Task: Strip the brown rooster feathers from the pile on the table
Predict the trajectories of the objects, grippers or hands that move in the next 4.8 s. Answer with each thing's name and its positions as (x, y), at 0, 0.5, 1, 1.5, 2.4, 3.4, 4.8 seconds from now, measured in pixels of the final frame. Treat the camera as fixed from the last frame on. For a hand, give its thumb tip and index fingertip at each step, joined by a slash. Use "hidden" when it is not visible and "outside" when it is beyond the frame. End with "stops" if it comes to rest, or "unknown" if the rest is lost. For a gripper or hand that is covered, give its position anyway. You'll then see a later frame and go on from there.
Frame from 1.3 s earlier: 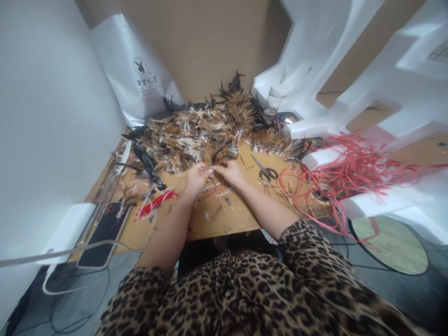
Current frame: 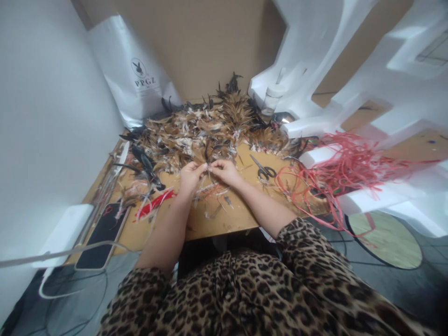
tied bundle of brown and dark feathers: (209, 158) (232, 137) (275, 140) (275, 139) (270, 138) hidden hidden
left hand: (207, 165)/(203, 168) (204, 162)/(201, 160) (208, 165)/(206, 162) (204, 163)/(202, 161) (200, 161)/(199, 160) (197, 160)/(197, 160) (203, 164)/(202, 164)
right hand: (207, 169)/(211, 170) (235, 146)/(235, 149) (271, 147)/(270, 151) (274, 148)/(275, 148) (268, 144)/(269, 143) (220, 156)/(219, 157) (205, 163)/(203, 158)

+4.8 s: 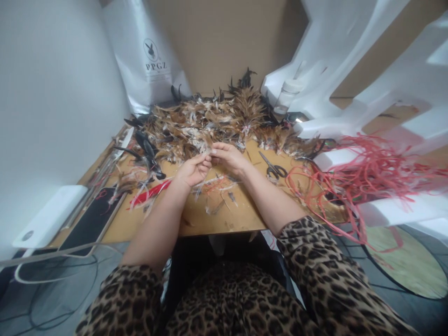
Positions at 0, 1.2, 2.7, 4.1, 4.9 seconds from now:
left hand: (209, 154)/(208, 154) (213, 156)/(212, 157) stops
right hand: (211, 152)/(209, 147) (210, 151)/(213, 154) (210, 153)/(215, 156) (211, 153)/(216, 157) (208, 150)/(215, 153)

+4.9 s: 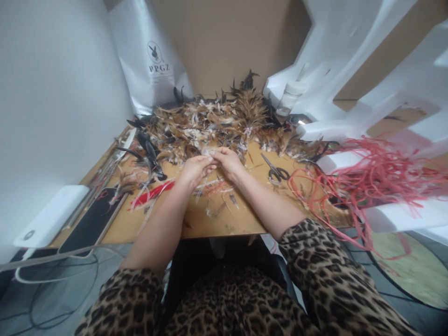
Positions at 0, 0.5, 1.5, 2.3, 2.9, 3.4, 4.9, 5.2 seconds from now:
left hand: (214, 159)/(215, 159) (214, 160)/(215, 161) (206, 153)/(207, 155) (211, 155)/(210, 156) (215, 157)/(215, 158) (213, 156)/(211, 160) (208, 152)/(208, 153) (213, 155)/(213, 156)
right hand: (210, 151)/(216, 155) (210, 153)/(215, 157) (244, 155)/(238, 151) (218, 147)/(221, 150) (212, 151)/(216, 154) (246, 150)/(246, 153) (212, 147)/(214, 156) (213, 150)/(215, 154)

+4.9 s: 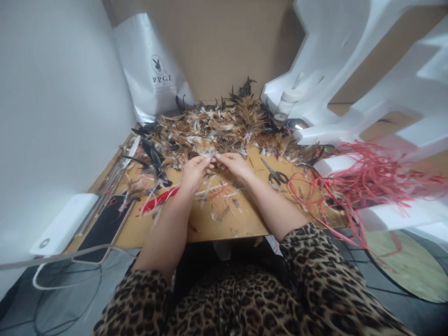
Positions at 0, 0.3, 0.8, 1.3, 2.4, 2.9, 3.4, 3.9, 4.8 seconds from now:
right hand: (216, 154)/(217, 163) (216, 157)/(218, 160) (216, 157)/(220, 161) (218, 152)/(218, 159) (213, 159)/(214, 161) (219, 152)/(216, 153) (216, 154)/(214, 151) (214, 157)/(215, 160) (213, 159)/(215, 160)

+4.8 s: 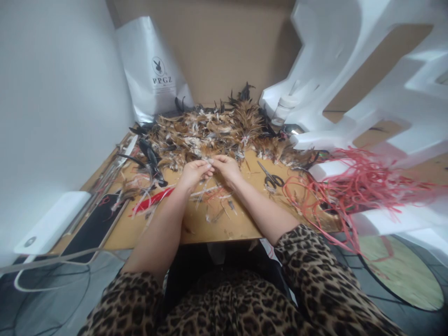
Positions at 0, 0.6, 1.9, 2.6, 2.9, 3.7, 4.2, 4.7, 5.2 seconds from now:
single brown rooster feather: hidden hidden hidden hidden hidden hidden hidden (210, 171) (213, 160)
left hand: (213, 166)/(212, 168) (208, 162)/(207, 162) (205, 161)/(204, 161) (207, 164)/(206, 163) (210, 164)/(210, 164) (212, 164)/(213, 164) (214, 166)/(213, 167) (198, 155)/(197, 158) (200, 157)/(198, 157)
right hand: (209, 160)/(211, 161) (207, 165)/(207, 159) (231, 158)/(233, 159) (232, 153)/(229, 154) (226, 155)/(224, 154) (217, 158)/(219, 161) (213, 160)/(216, 164) (214, 175)/(212, 174) (218, 164)/(219, 165)

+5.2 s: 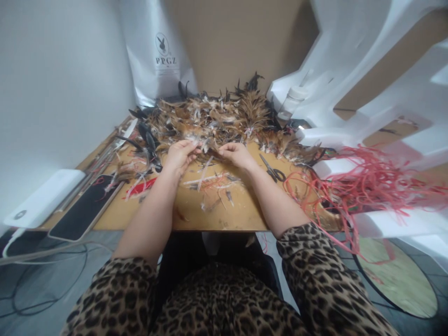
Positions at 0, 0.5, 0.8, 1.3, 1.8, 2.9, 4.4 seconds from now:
loose bunch of brown rooster feathers: (199, 141) (201, 142) (200, 143) (204, 144) (200, 140) (209, 146) (209, 146)
left hand: (199, 143)/(198, 144) (203, 145)/(201, 146) (203, 146)/(202, 146) (209, 151)/(207, 150) (202, 140)/(200, 142) (215, 153)/(214, 154) (213, 154)/(211, 153)
right hand: (218, 152)/(219, 154) (216, 150)/(219, 151) (215, 157)/(218, 158) (216, 162)/(217, 163) (209, 148)/(209, 151) (217, 144)/(223, 152) (217, 143)/(219, 146)

